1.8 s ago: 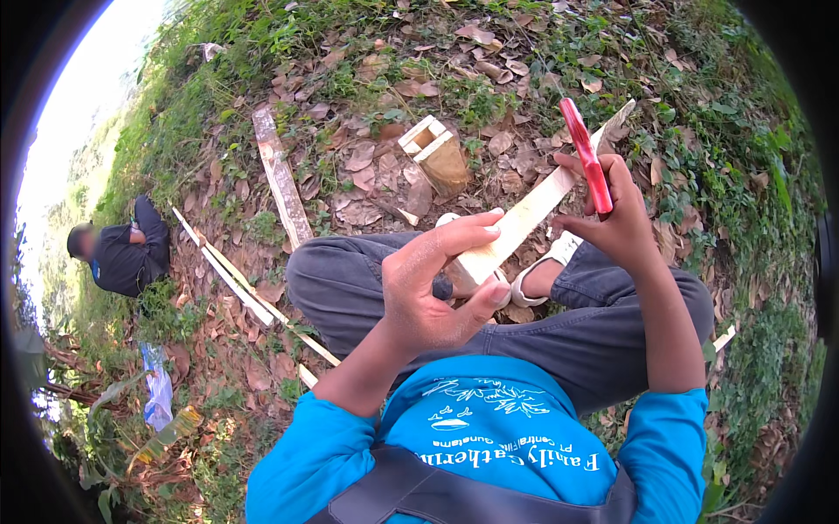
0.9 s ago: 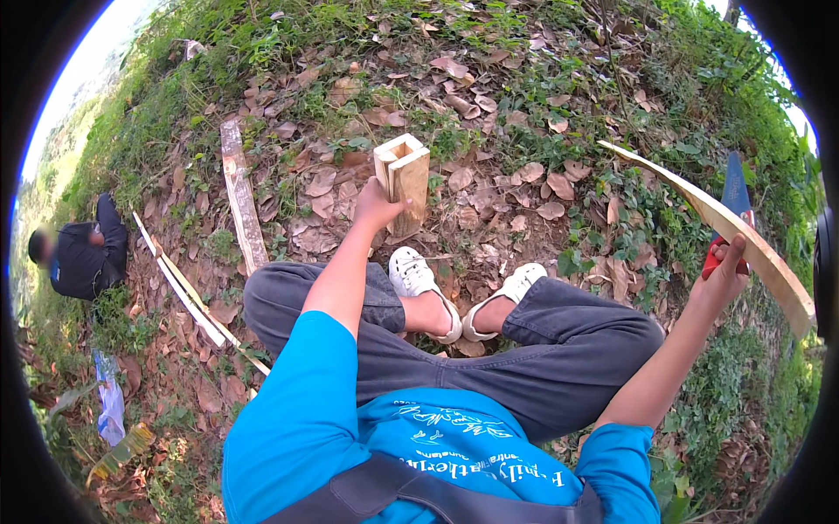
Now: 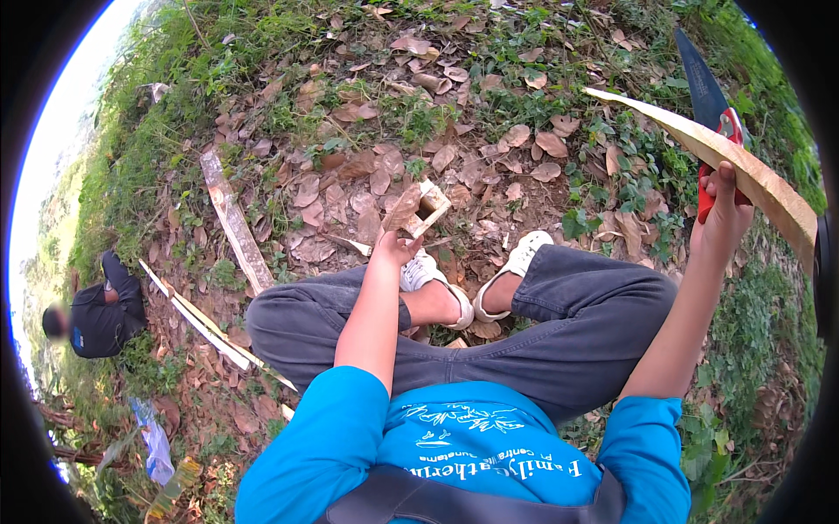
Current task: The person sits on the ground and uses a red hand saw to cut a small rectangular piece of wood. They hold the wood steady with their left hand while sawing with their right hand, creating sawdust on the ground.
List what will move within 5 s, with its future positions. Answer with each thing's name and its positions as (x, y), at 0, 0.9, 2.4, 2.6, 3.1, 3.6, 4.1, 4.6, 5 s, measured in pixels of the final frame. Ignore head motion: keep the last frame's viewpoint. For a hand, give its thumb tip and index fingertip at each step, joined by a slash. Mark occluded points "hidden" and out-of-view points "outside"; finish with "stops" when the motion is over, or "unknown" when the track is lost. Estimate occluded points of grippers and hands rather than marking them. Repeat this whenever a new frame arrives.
long wooden slat with bark edge: (718, 149) (721, 156) (711, 143) (711, 144) (701, 137) (705, 139) (705, 141) (707, 145) (714, 151)
hollow rectangular wooden box: (417, 211) (439, 224) (420, 189) (418, 190) (410, 193) (394, 185) (389, 191) (423, 211) (432, 221)
left hand: (394, 213)/(402, 225) (435, 215)/(353, 175) (425, 207)/(403, 169) (429, 209)/(405, 170) (364, 194)/(363, 194) (408, 194)/(376, 170) (406, 201)/(368, 184) (429, 226)/(403, 202) (431, 235)/(411, 209)

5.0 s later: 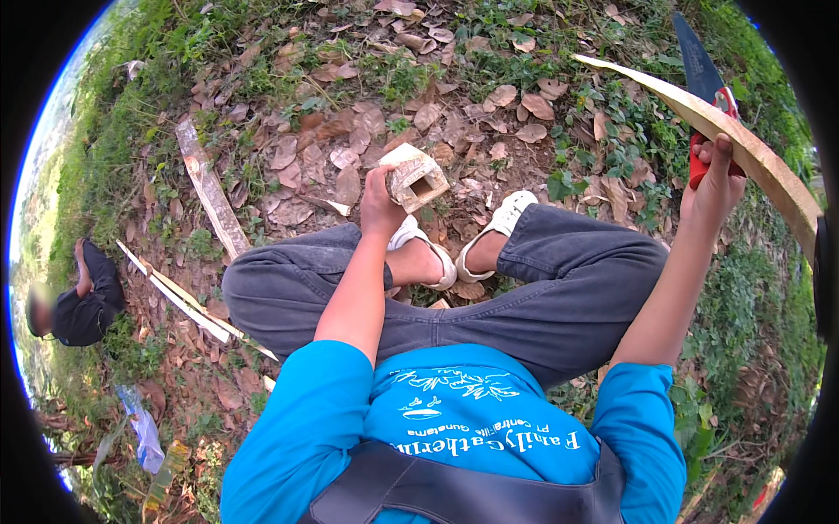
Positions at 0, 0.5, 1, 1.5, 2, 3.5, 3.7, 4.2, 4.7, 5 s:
red-handled hand saw: (714, 100) (716, 104) (717, 103) (712, 95) (712, 93) (779, 150) (789, 155) (662, 128) (604, 134) (566, 124)
long wooden slat with bark edge: (708, 119) (710, 123) (710, 124) (707, 117) (704, 117) (726, 157) (711, 166) (420, 36) (311, 181) (313, 202)
hollow rectangular wooden box: (413, 178) (403, 167) (402, 161) (398, 145) (400, 138) (428, 140) stops
left hand: (411, 194)/(391, 167) (406, 183)/(383, 153) (412, 176)/(388, 148) (392, 166)/(371, 131) (445, 163)/(427, 104) (664, 138)/(658, 96) (642, 139)/(650, 127) (423, 45)/(410, 38) (310, 194)/(306, 188) (308, 217)/(305, 208)
right hand: (719, 135)/(720, 127) (724, 140)/(721, 134) (725, 142)/(722, 134) (720, 132)/(718, 129) (720, 135)/(718, 131) (800, 275)/(781, 199) unknown

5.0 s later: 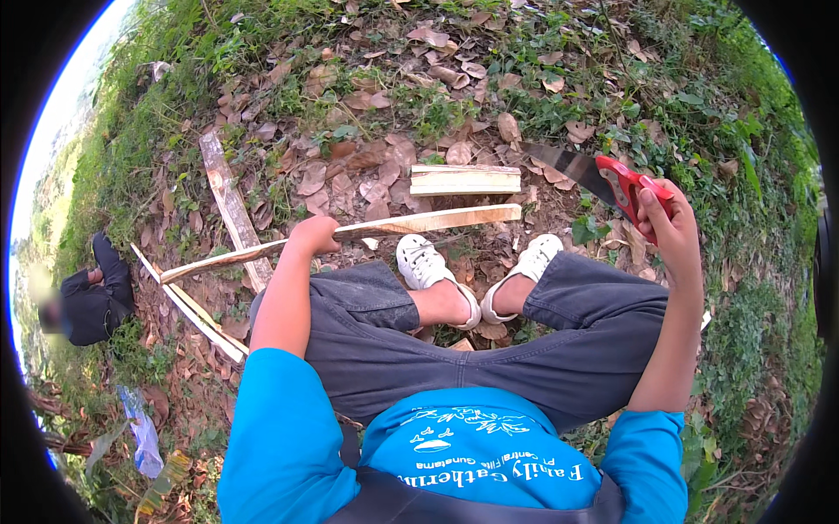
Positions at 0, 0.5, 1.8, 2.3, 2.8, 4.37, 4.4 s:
red-handled hand saw: (603, 181) (543, 187) (528, 219) (531, 216) (547, 210) (561, 196) (569, 179)
long wooden slat with bark edge: (341, 233) (337, 249) (339, 256) stops
hollow rectangular wooden box: (465, 181) (465, 181) (461, 207) (459, 210) (468, 217) stops
left hand: (335, 248)/(331, 238) (329, 262)/(328, 251) (329, 276)/(330, 257) (334, 270)/(336, 252) (334, 266)/(333, 248) (336, 273)/(333, 257) (336, 272)/(333, 256)
right hand: (646, 187)/(639, 190) (585, 194)/(583, 202) (574, 209)/(574, 217) (575, 210)/(579, 220) (594, 201)/(591, 206) (613, 190)/(609, 194) (622, 184)/(616, 188)

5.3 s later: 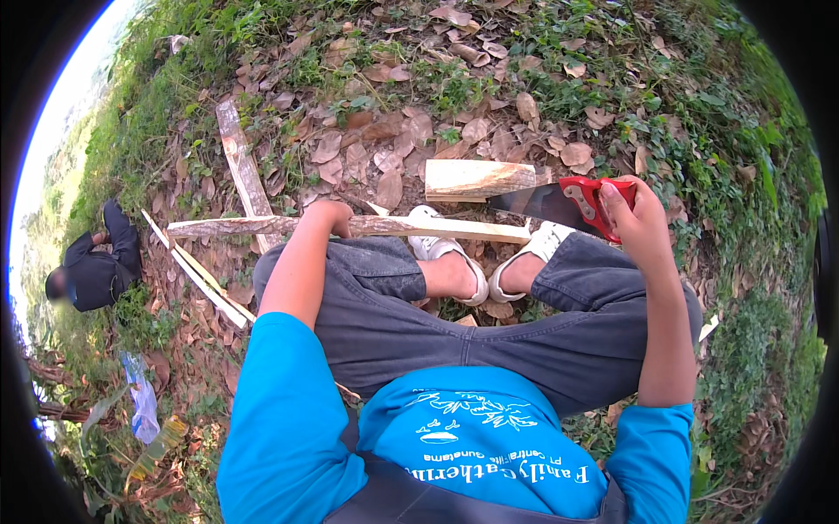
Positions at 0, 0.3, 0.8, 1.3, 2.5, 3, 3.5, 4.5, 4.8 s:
red-handled hand saw: (564, 203) (569, 195) (577, 173) (619, 150) (596, 159) (600, 168) (590, 177) (577, 196) (566, 205)
long wooden slat with bark edge: (347, 225) (349, 226) (351, 213) (374, 166) (389, 161) (409, 158) (405, 160) (442, 141) (445, 146)
hollow rectangular wooden box: (480, 181) (478, 173) (476, 155) (486, 153) stops
left hand: (344, 243)/(346, 223) (345, 243)/(346, 223) (346, 229)/(345, 212) (354, 179)/(356, 160) (379, 177)/(380, 147) (464, 174)/(477, 152) (478, 208)/(486, 164) (488, 181)/(479, 134) (507, 157)/(496, 134)
right hand: (606, 185)/(606, 191) (620, 179)/(618, 186) (626, 165)/(624, 176) (647, 161)/(642, 173) (623, 188)/(631, 198) (617, 198)/(627, 206) (587, 191)/(596, 201) (577, 229)/(592, 233) (568, 249)/(581, 253)

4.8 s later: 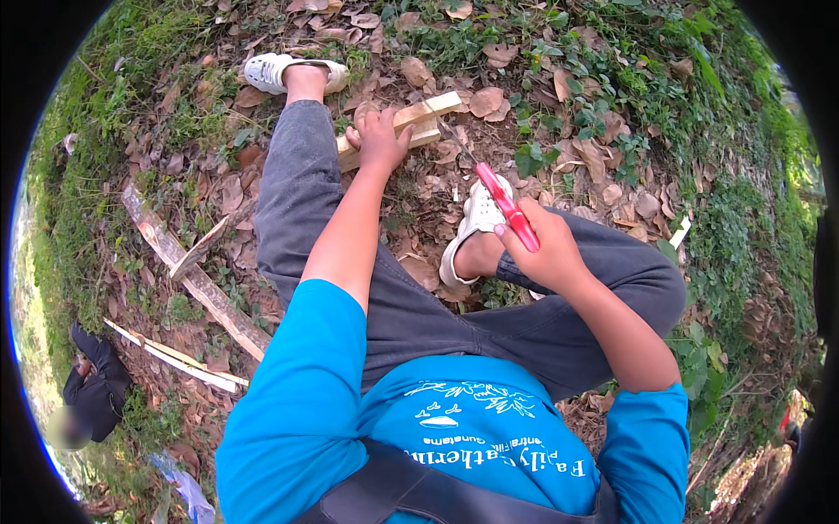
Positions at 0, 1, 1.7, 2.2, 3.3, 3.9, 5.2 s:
red-handled hand saw: (485, 178) (476, 155) (482, 140) (467, 134) (484, 175) (495, 187) (484, 184)
left hand: (412, 132)/(392, 111) (416, 109)/(393, 110) (416, 98)/(407, 104) (417, 95)/(412, 113) (421, 105)/(419, 118) (428, 106)/(420, 115) (421, 106)/(416, 122)
right hand: (502, 228)/(518, 226) (483, 192)/(496, 171) (494, 185)/(502, 155) (479, 180)/(490, 148) (500, 225)/(512, 185) (512, 241)/(525, 200) (496, 235)/(511, 195)

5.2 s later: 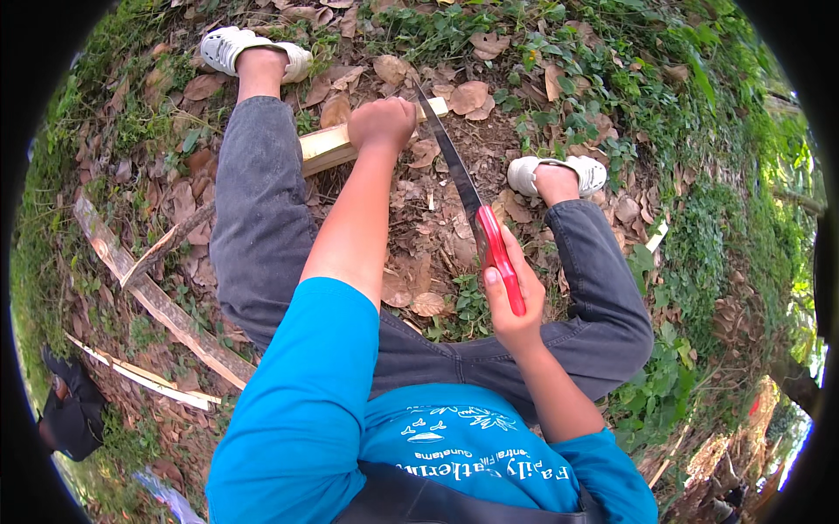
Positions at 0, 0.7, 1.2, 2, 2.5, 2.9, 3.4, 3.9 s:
red-handled hand saw: (477, 210) (462, 175) (492, 233) (449, 123) (479, 201) (455, 153) (434, 76) (442, 112)
right hand: (488, 271)/(507, 225) (474, 233)/(486, 191) (503, 286)/(519, 242) (458, 174)/(469, 137) (489, 251)/(501, 206) (468, 205)/(483, 164) (437, 114)/(451, 87) (452, 158)/(465, 124)

